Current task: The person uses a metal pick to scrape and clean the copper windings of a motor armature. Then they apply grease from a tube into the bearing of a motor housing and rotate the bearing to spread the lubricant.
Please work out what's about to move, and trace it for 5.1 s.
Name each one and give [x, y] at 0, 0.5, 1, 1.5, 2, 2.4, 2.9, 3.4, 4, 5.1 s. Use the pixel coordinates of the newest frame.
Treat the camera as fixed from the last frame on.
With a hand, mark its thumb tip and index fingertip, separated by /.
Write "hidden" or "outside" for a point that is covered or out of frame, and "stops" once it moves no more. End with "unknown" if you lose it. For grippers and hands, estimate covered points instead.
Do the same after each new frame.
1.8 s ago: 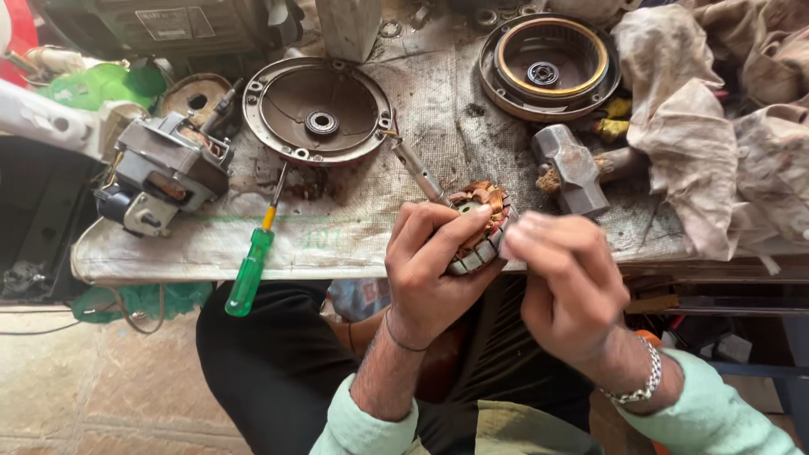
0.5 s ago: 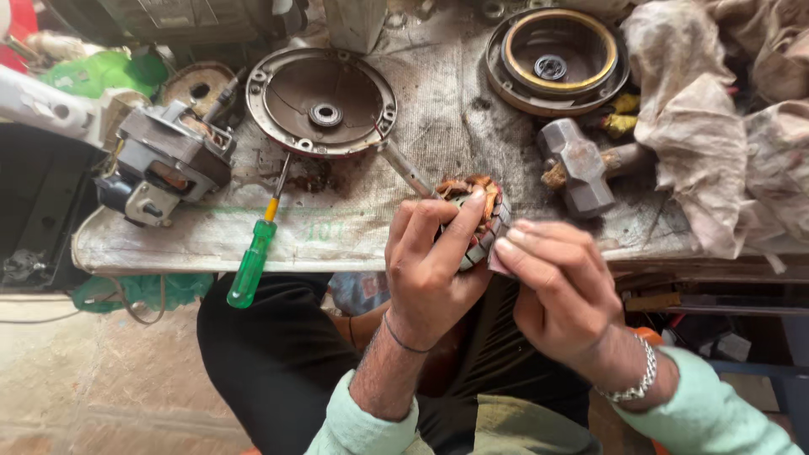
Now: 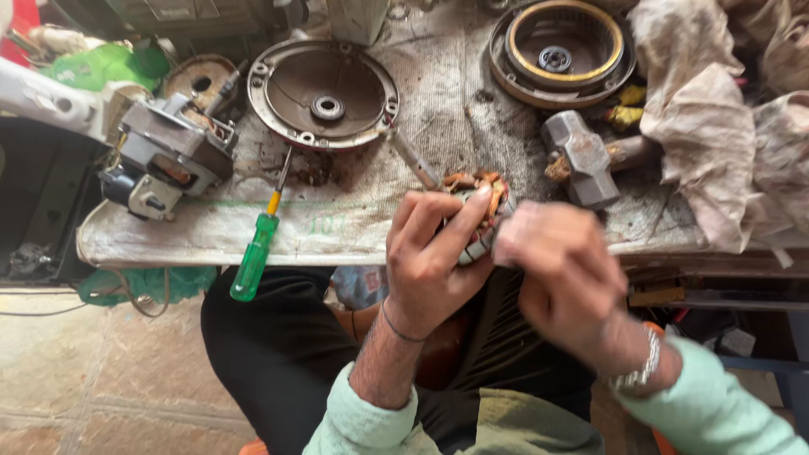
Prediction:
copper-wound motor armature with shaft: [477, 217] [482, 221] [476, 220] [455, 223] [454, 210] [436, 175] [457, 194] [505, 49] [463, 45] [435, 55]
dark red folded sandpaper: [503, 246] [518, 235] [565, 214] [570, 214] [570, 213] [546, 174] [512, 137] [510, 154] [487, 135] [641, 117]
dirty beige rag: [698, 116] [698, 116] [698, 116] [698, 116] [698, 116] [698, 116] [698, 116] [698, 116] [698, 116] [748, 95]
left hand: [493, 237]/[488, 188] [502, 247]/[499, 200] [503, 230]/[481, 188] [487, 264]/[433, 197] [479, 244]/[435, 185] [442, 196]/[416, 148] [465, 213]/[440, 165] [481, 72]/[487, 30] [421, 78]/[441, 26] [514, 84]/[518, 77]
right hand: [538, 246]/[512, 231] [546, 230]/[525, 219] [544, 200]/[547, 190] [553, 205]/[558, 193] [554, 205]/[565, 191] [559, 195]/[547, 190] [517, 164]/[513, 145] [503, 168]/[509, 159] [493, 183]/[483, 149] [613, 169]/[630, 128]

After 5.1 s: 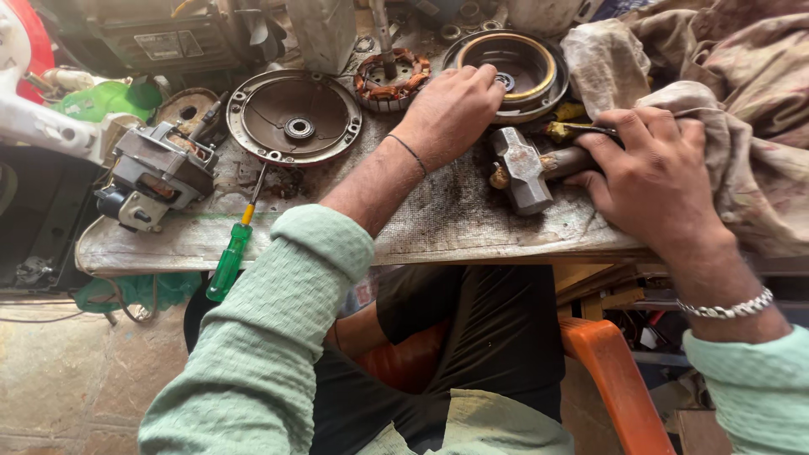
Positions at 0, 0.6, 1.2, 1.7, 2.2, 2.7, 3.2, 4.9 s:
dark red folded sandpaper: [592, 129] [683, 99] hidden hidden hidden [624, 90] [624, 90] hidden
round motor housing with brass-colored ring and bearing: [508, 76] [453, 182] [438, 203] [440, 198] stops
sledge hammer with wooden handle: [532, 169] [580, 123] [566, 130] stops
dirty beige rag: [676, 107] [708, 81] [768, 55] hidden hidden hidden hidden [619, 47]
pliers with red and yellow handles: [566, 123] [608, 97] [600, 101] stops
yellow and blue grease tube: hidden [622, 28] [622, 28] [622, 28] [622, 28] [622, 28] hidden [353, 134]
left hand: [481, 103]/[484, 96] [422, 230]/[439, 200] [422, 288]/[426, 235] [419, 268]/[430, 227] [442, 237]/[434, 185] [422, 196]/[428, 150] [352, 186]/[372, 165] [352, 175]/[367, 113]
right hand: [574, 178]/[586, 140] [644, 161]/[691, 124] [691, 132]/[722, 103] [659, 102]/[659, 84] [611, 104]/[605, 107] [641, 83]/[627, 80] unknown

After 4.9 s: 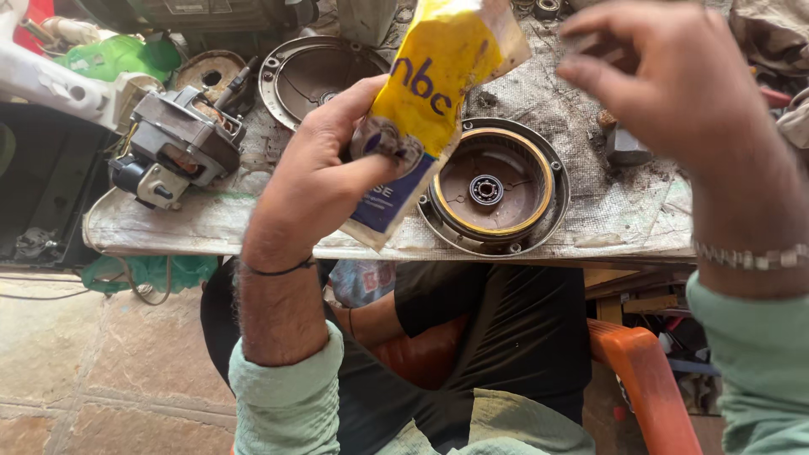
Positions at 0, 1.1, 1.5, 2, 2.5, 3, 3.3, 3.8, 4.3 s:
yellow and blue grease tube: [415, 114] [357, 149] stops
blue plastic oil bottle: hidden hidden [571, 109] [599, 88] [592, 97] [577, 104] [564, 100] [574, 92] [596, 86]
left hand: [390, 159]/[412, 91] [436, 82]/[383, 22] [501, 127]/[485, 85] [419, 86]/[411, 72] [389, 83]/[396, 67] [378, 82]/[394, 73] [374, 81]/[394, 73] [370, 80]/[392, 74] [480, 141]/[463, 94]

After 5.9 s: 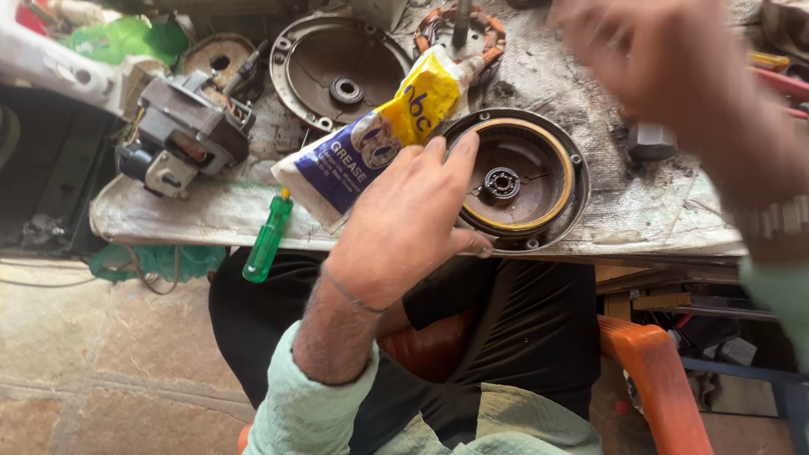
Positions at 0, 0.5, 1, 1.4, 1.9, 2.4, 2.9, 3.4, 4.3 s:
left hand: [479, 254]/[466, 136] [485, 259]/[469, 132] [483, 259]/[468, 133] [480, 255]/[469, 129] [482, 257]/[469, 131] [483, 253]/[471, 128] [486, 253]/[473, 120] [483, 255]/[471, 124] [479, 257]/[465, 131]
right hand: [557, 96]/[561, 45] [524, 255]/[510, 191] [518, 269]/[507, 194] [518, 274]/[506, 198] [513, 263]/[505, 183] [514, 268]/[500, 194] [513, 268]/[498, 179] [514, 262]/[510, 188] [509, 265]/[498, 187]

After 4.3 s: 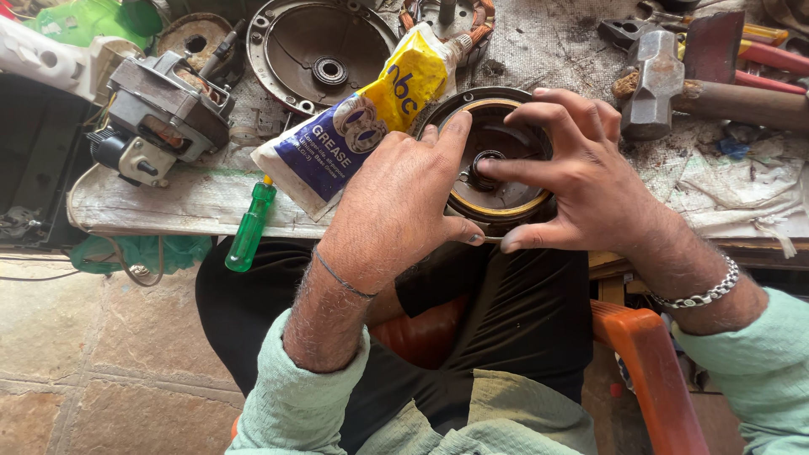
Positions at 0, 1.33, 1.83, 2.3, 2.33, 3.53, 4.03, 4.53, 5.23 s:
yellow and blue grease tube: [359, 121] [359, 121] [359, 121] [401, 88] [402, 88] [457, 139] [459, 142] [456, 143] [417, 105]
small white tube cap: [479, 34] [479, 34] [479, 34] hidden hidden [564, 112] [559, 115] [578, 105] [601, 133]
left hand: [472, 243]/[455, 113] [475, 238]/[458, 97] [429, 132]/[376, 36] [420, 114]/[390, 41] [420, 113]/[393, 37] [496, 177]/[504, 78] [494, 174]/[498, 82] [490, 172]/[495, 69] [429, 121]/[425, 56]
right hand: [502, 251]/[491, 172] [654, 91]/[687, 57] unknown

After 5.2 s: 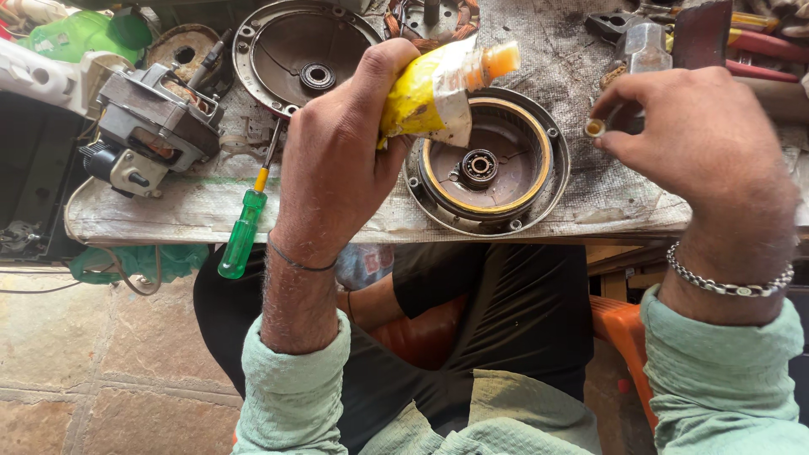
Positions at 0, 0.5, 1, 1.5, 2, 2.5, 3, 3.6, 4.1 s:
yellow and blue grease tube: [402, 107] [434, 138] [439, 143] [439, 144] [434, 142] stops
small white tube cap: [594, 128] [594, 169] hidden hidden hidden hidden hidden hidden hidden
left hand: [418, 122]/[408, 59] [466, 165]/[445, 97] [461, 165]/[432, 130] [456, 162]/[433, 131] [453, 161]/[425, 132] [445, 162]/[426, 128] [441, 162]/[425, 130] [437, 163]/[422, 132] [438, 159]/[419, 134]
right hand: [603, 139]/[603, 111] [600, 159]/[606, 105] [552, 170]/[535, 115] [551, 164]/[532, 110] [546, 167]/[526, 104] [546, 165]/[525, 95] [544, 162]/[525, 92] [540, 164]/[521, 94] [535, 164]/[516, 91]

